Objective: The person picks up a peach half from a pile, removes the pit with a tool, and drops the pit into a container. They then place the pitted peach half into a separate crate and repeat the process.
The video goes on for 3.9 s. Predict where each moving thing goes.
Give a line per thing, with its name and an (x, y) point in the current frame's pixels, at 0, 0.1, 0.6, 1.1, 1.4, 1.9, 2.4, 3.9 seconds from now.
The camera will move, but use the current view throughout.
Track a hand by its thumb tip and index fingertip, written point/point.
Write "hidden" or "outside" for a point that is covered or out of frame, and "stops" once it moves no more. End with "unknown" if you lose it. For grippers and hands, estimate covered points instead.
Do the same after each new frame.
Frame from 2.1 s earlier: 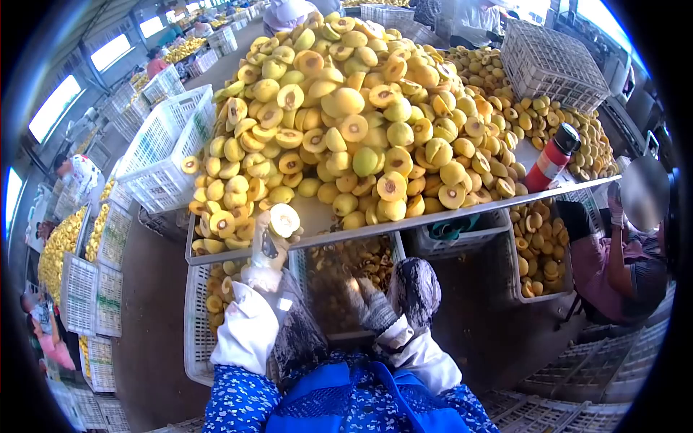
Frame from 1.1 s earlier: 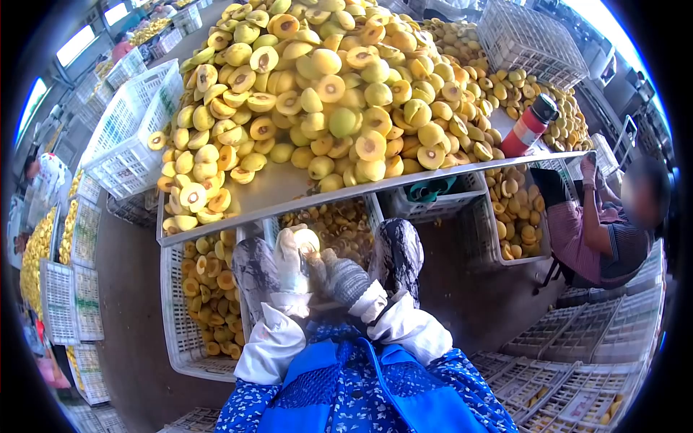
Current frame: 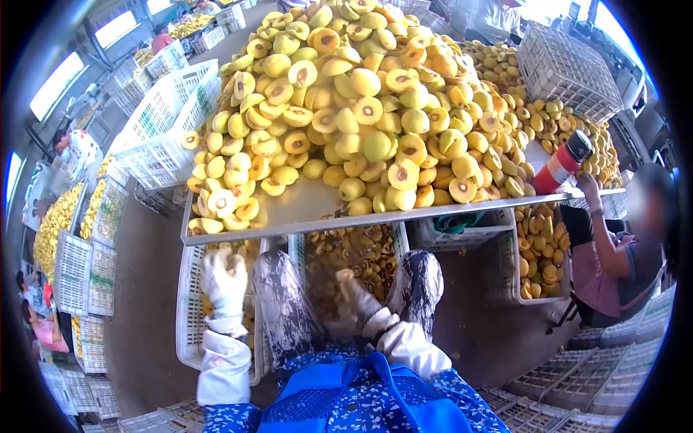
yellow peach half: (285, 174) (285, 174) (294, 169) (300, 243) (328, 266) (335, 270) (339, 273) hidden
yellow peach half: (273, 186) (273, 186) (273, 186) (273, 186) (273, 186) (273, 186) (273, 186) (298, 200)
left hand: (236, 259)/(227, 251) (243, 228)/(230, 215) (300, 185)/(302, 165) (276, 236)/(298, 231) (327, 271)/(317, 255) (315, 257)/(328, 253) (323, 261)/(337, 259) (306, 191)/(305, 185)
right hand: (341, 277)/(333, 294) (333, 284)/(331, 300) (347, 273)/(345, 287) (352, 284)/(345, 283) (344, 289)/(342, 282) (340, 312)/(343, 289) (343, 287)/(334, 293) (355, 278)/(348, 280)

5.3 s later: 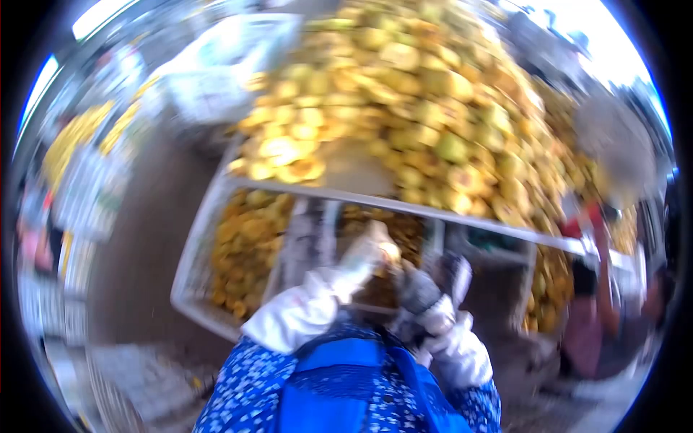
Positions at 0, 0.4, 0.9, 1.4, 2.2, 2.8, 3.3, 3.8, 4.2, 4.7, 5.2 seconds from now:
pitting tool: (398, 271) (397, 269) (396, 268) (394, 267) (383, 263) (396, 268) (415, 264) (397, 252) (390, 252) (401, 265) (391, 273)
yellow peach half: (388, 251) (366, 241) (334, 226) (298, 209) hidden hidden hidden hidden hidden hidden hidden
yellow peach half: (310, 169) (310, 169) (310, 169) (310, 169) (341, 171) (370, 194) (402, 220) (397, 237) (391, 239) (408, 256) hidden
left hand: (378, 239)/(384, 245) (394, 237)/(385, 246) (382, 235)/(386, 257) (302, 202)/(306, 207) (342, 176)/(348, 152) (400, 195)/(399, 189) (397, 203)/(417, 215) (393, 214)/(407, 223) (394, 220)/(396, 222) (415, 249)/(419, 252) (312, 201)/(300, 188)
right hand: (397, 275)/(399, 268) (385, 283)/(386, 273) (391, 275)/(398, 268) (366, 285)/(378, 278) (389, 264)/(377, 280) (402, 266)/(386, 273) (414, 276)/(415, 261) (397, 265)/(397, 255) (390, 264)/(389, 255) (405, 268)/(390, 277) (396, 266)/(378, 284)

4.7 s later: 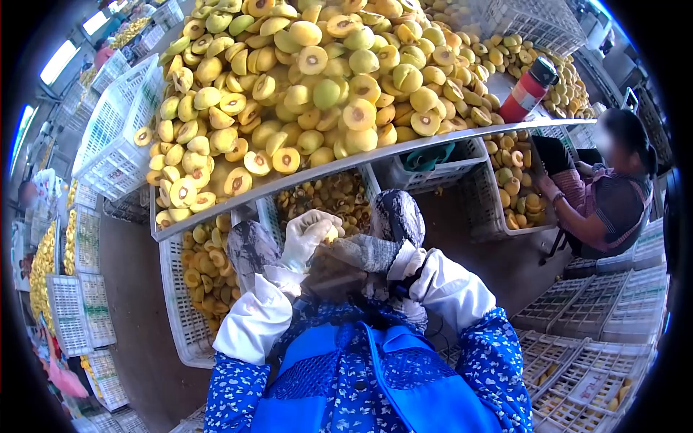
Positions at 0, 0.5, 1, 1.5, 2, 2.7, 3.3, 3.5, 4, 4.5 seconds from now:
pitting tool: (328, 242) (332, 251) (327, 242) (304, 227) (310, 236) (312, 242) (323, 248) (325, 262) (327, 256) (329, 250)
yellow peach half: (237, 183) (237, 183) (241, 181) (275, 213) (295, 225) (309, 229) (313, 236) (316, 235) hidden hidden
left hand: (328, 222)/(335, 223) (219, 230)/(205, 224) (247, 185)/(234, 169) (275, 210)/(274, 198) (296, 220)/(292, 213) (292, 215)/(308, 212) (302, 215)/(319, 215) (315, 226)/(319, 225) (279, 244)/(284, 246) (180, 201)/(157, 190)
right hand: (330, 245)/(326, 258) (332, 242)/(326, 266) (326, 254)/(325, 256) (311, 241)/(306, 234) (311, 239)/(314, 236) (317, 244)/(305, 243) (327, 240)/(317, 249) (331, 248)/(322, 272) (338, 240)/(334, 260) (328, 250)/(330, 262)

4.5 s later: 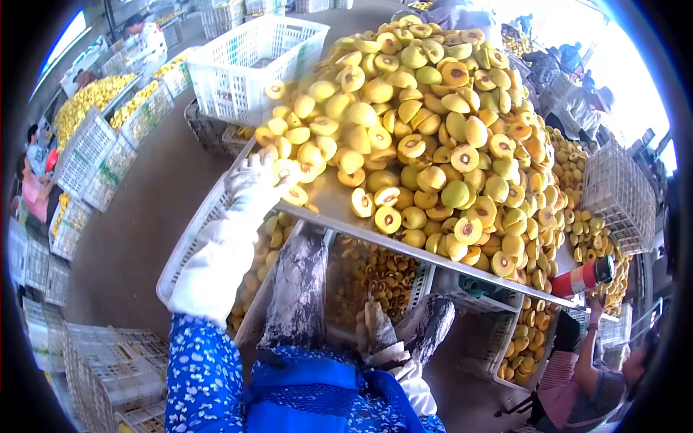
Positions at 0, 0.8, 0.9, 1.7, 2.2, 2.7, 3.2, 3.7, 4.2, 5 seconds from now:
pitting tool: (370, 306) (376, 287) (379, 294) (373, 306) (381, 327) (370, 326) (366, 305) (381, 302) (376, 289) (368, 312)
yellow peach half: (286, 173) (364, 264) (371, 275) (375, 293) (377, 301) (363, 294) hidden hidden hidden hidden
yellow peach half: (362, 202) (362, 202) (362, 202) (362, 202) (362, 202) (362, 202) (362, 202) (353, 211) (374, 276) (379, 300)
left hand: (285, 178)/(272, 151) (372, 256)/(382, 256) (380, 265)/(388, 266) (387, 276)/(392, 278) (387, 288)/(394, 292) (365, 273)/(383, 285) (364, 203)/(345, 179) (345, 196)/(364, 205) (376, 264)/(381, 262) (386, 294)/(391, 293)
right hand: (371, 306)/(364, 315) (379, 302)/(378, 292) (381, 303)/(380, 293) (376, 316)/(365, 311) (398, 326)/(374, 337) (384, 323)/(360, 331) (376, 301)/(356, 317) (375, 306)/(372, 297) (376, 297)/(377, 292) (367, 323)/(355, 319)

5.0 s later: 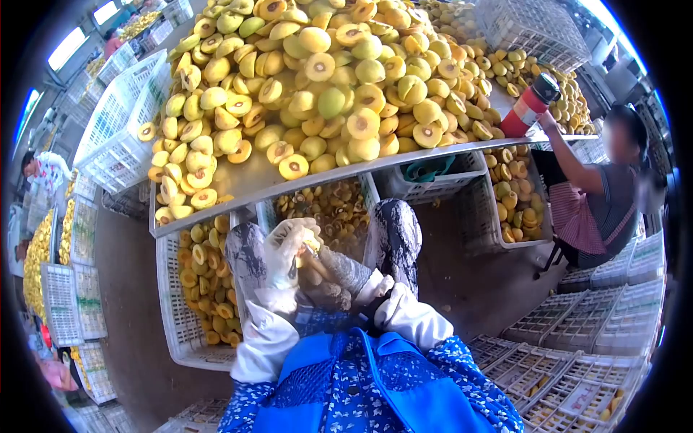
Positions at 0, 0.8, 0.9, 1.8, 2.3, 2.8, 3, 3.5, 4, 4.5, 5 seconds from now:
pitting tool: (310, 258) (315, 250) (318, 247) (301, 231) (305, 243) (318, 256) (317, 259) (326, 273) (322, 251) (315, 248) (320, 218)
yellow peach half: (293, 167) (293, 167) (300, 164) (284, 220) (292, 231) (292, 229) (285, 238) (315, 245) hidden hidden hidden
yellow peach half: (279, 153) (279, 153) (279, 153) (279, 153) (279, 153) (279, 153) (279, 153) (279, 153) (279, 153) (291, 155) (276, 192)
left hand: (305, 231)/(312, 227) (287, 167)/(268, 153) (302, 168)/(286, 150) (261, 204)/(285, 203) (272, 221)/(291, 220) (296, 217)/(303, 222) (288, 224)/(290, 230) (321, 239)/(328, 244) (191, 232)/(173, 226) (300, 156)/(289, 141) (249, 173)/(283, 171)
right hand: (313, 268)/(304, 271) (323, 242)/(313, 267) (327, 239)/(316, 263) (308, 237)/(306, 232) (304, 246)/(312, 248) (328, 238)/(307, 261) (322, 249)/(309, 259) (328, 255)/(323, 284) (324, 245)/(320, 264) (318, 244)/(318, 268) (325, 239)/(317, 227)

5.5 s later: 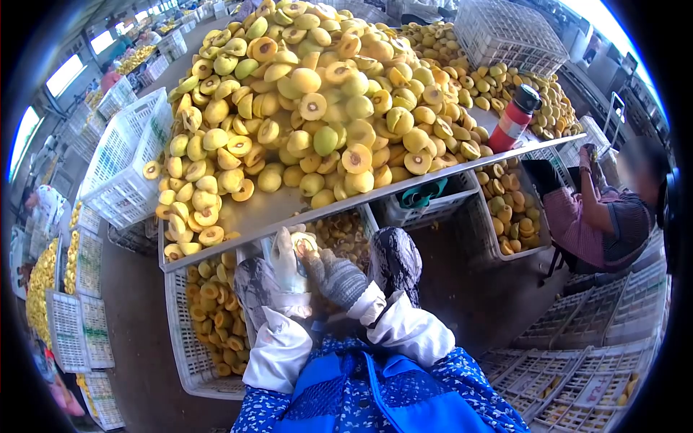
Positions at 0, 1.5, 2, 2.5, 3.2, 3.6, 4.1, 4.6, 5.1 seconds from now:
pitting tool: (310, 257) (333, 285) (327, 269) (312, 257) (318, 268) (307, 282) (320, 290) (323, 294) (326, 277)
yellow peach half: hidden hidden hidden (291, 239) (306, 266) (303, 267) (317, 274) (316, 274) hidden
left hand: (282, 229)/(299, 229) (209, 264)/(191, 257) (285, 184)/(265, 171) (271, 233)/(288, 225) (300, 245)/(308, 249) (292, 254)/(299, 255) (311, 255)/(320, 263) (314, 260)/(325, 268) (220, 237)/(203, 228)
right hand: (311, 265)/(311, 254) (325, 274)/(322, 294) (329, 267)/(328, 285) (317, 265)/(316, 264) (317, 269)/(321, 282) (311, 284)/(306, 295) (317, 311)/(316, 296) (327, 277)/(326, 307) (326, 271)/(324, 285)

